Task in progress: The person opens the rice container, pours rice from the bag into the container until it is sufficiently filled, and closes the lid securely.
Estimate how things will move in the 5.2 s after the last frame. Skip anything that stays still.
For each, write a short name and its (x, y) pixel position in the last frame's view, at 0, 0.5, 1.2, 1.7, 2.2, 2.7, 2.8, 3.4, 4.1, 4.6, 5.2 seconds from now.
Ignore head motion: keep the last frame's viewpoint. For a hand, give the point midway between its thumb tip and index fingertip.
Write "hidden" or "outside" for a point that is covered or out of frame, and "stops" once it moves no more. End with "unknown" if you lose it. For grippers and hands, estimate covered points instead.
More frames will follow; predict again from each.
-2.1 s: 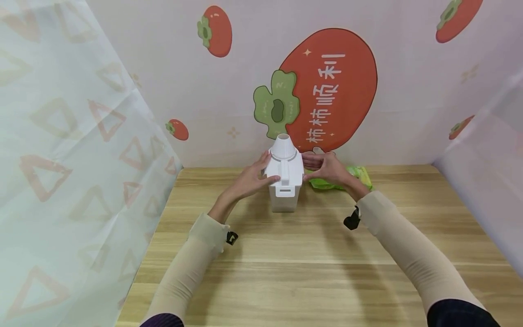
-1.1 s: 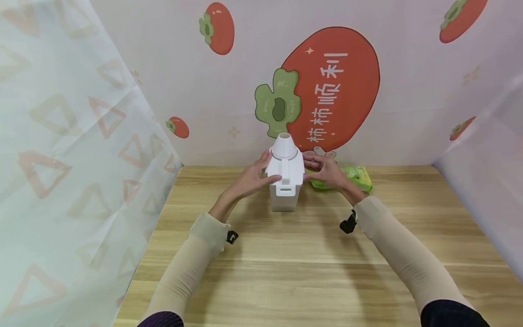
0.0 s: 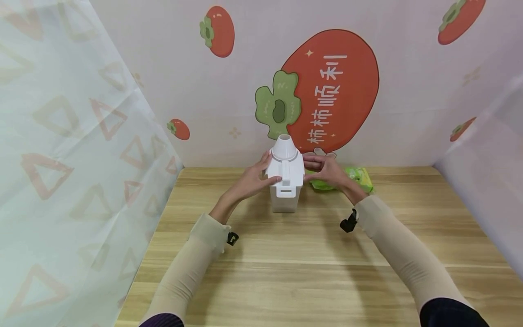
right hand: (302, 168) (304, 167) (303, 169) (303, 170) (302, 169) (302, 169) (302, 169) (305, 167) (295, 171) (288, 179) (292, 170)

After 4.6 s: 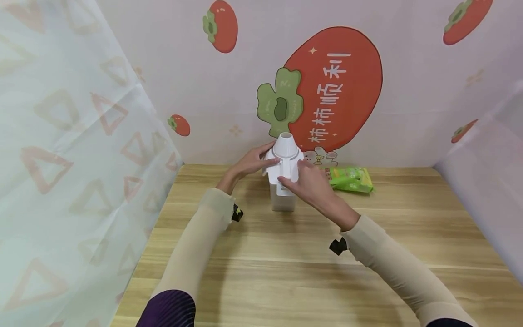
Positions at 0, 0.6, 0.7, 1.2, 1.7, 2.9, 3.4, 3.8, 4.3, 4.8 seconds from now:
left hand: (278, 149) (274, 149) (273, 150) (270, 153) (264, 155) (267, 156) (264, 162) stops
right hand: (289, 177) (293, 168) (294, 166) (297, 162) (298, 160) (304, 168) (306, 164) (307, 163) (315, 169) (316, 170)

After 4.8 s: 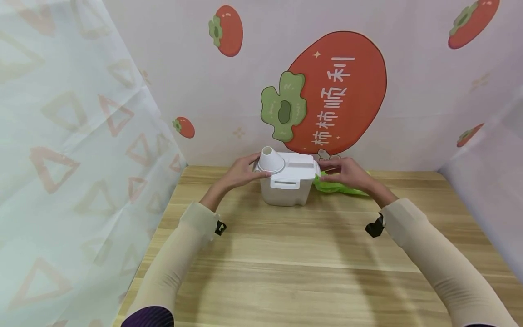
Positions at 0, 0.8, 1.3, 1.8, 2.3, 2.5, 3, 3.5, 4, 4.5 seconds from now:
left hand: (268, 163) (268, 165) (268, 166) (268, 166) (267, 163) (268, 162) (267, 166) (266, 172) (260, 160) (272, 153)
right hand: (320, 173) (315, 172) (314, 172) (314, 172) (315, 167) (312, 167) (312, 162) (307, 155) (307, 157) (299, 170)

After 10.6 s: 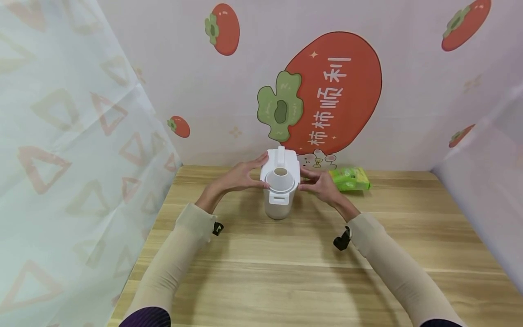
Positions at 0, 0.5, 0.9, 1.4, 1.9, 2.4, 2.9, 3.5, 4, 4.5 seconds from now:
left hand: (269, 171) (268, 171) (266, 156) (273, 150) (275, 153) (268, 158) (263, 163) (262, 159) (267, 159) (266, 164)
right hand: (297, 177) (298, 177) (302, 174) (282, 182) (282, 180) (288, 177) (290, 178) (291, 175) (290, 181) (293, 181)

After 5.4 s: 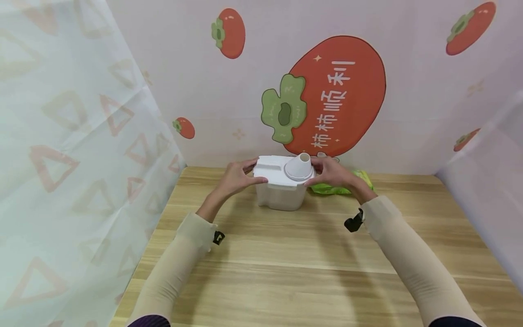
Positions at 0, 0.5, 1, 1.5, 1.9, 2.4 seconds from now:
left hand: (264, 170) (266, 166) (274, 167) stops
right hand: (302, 176) (307, 173) (316, 176) stops

